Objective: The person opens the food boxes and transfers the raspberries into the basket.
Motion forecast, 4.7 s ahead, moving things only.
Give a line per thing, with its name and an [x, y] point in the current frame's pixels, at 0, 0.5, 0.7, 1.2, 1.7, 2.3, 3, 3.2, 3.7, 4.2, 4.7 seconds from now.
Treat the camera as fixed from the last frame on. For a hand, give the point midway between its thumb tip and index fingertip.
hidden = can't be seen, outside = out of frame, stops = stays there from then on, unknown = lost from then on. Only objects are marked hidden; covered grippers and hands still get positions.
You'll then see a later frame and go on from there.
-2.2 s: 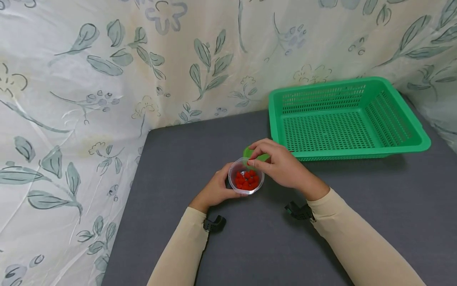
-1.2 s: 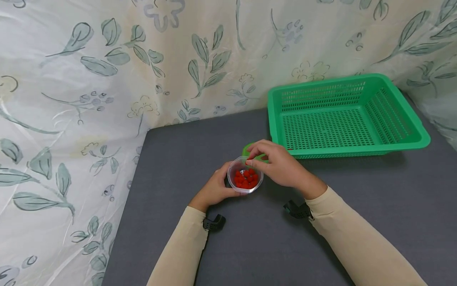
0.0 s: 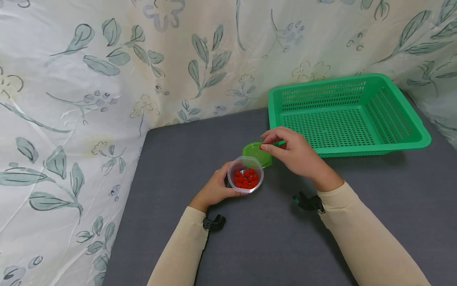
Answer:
red raspberry: [261, 147] [281, 135] [283, 136] [282, 136] hidden hidden [290, 147] stops
right hand: [265, 148] [285, 136] [287, 136] [286, 136] [285, 136] [258, 154] [248, 175] [248, 177] stops

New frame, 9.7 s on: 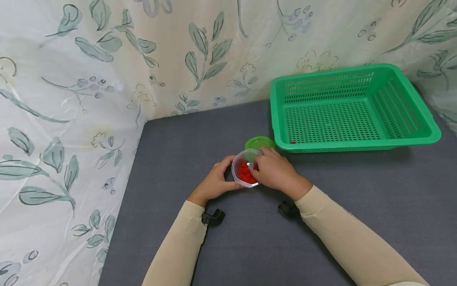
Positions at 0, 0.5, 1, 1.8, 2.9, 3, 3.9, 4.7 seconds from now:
right hand: [258, 172] [256, 171] [254, 166] stops

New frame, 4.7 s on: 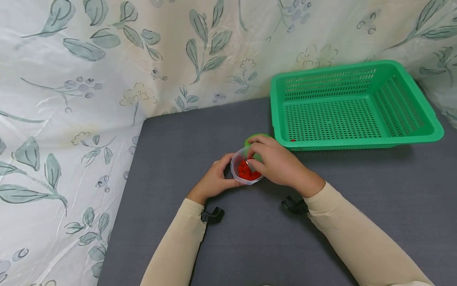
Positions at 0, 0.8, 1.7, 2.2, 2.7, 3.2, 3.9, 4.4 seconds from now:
red raspberry: [248, 160] [270, 131] [291, 132] [301, 132] stops
right hand: [251, 163] [274, 132] [279, 128] [254, 148] [248, 162] [247, 167] stops

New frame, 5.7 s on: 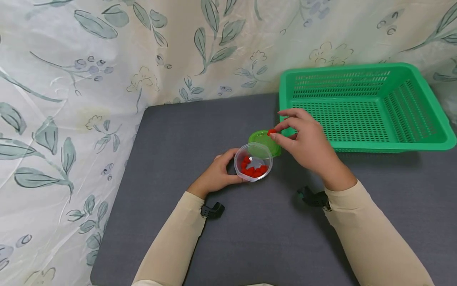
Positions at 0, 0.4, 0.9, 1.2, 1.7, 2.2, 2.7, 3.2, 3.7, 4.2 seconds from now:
red raspberry: [272, 132] [286, 125] [293, 130] [294, 133] [297, 138] stops
right hand: [275, 136] [289, 128] [296, 129] [291, 129] [277, 135] [259, 150] [253, 161] [250, 164] stops

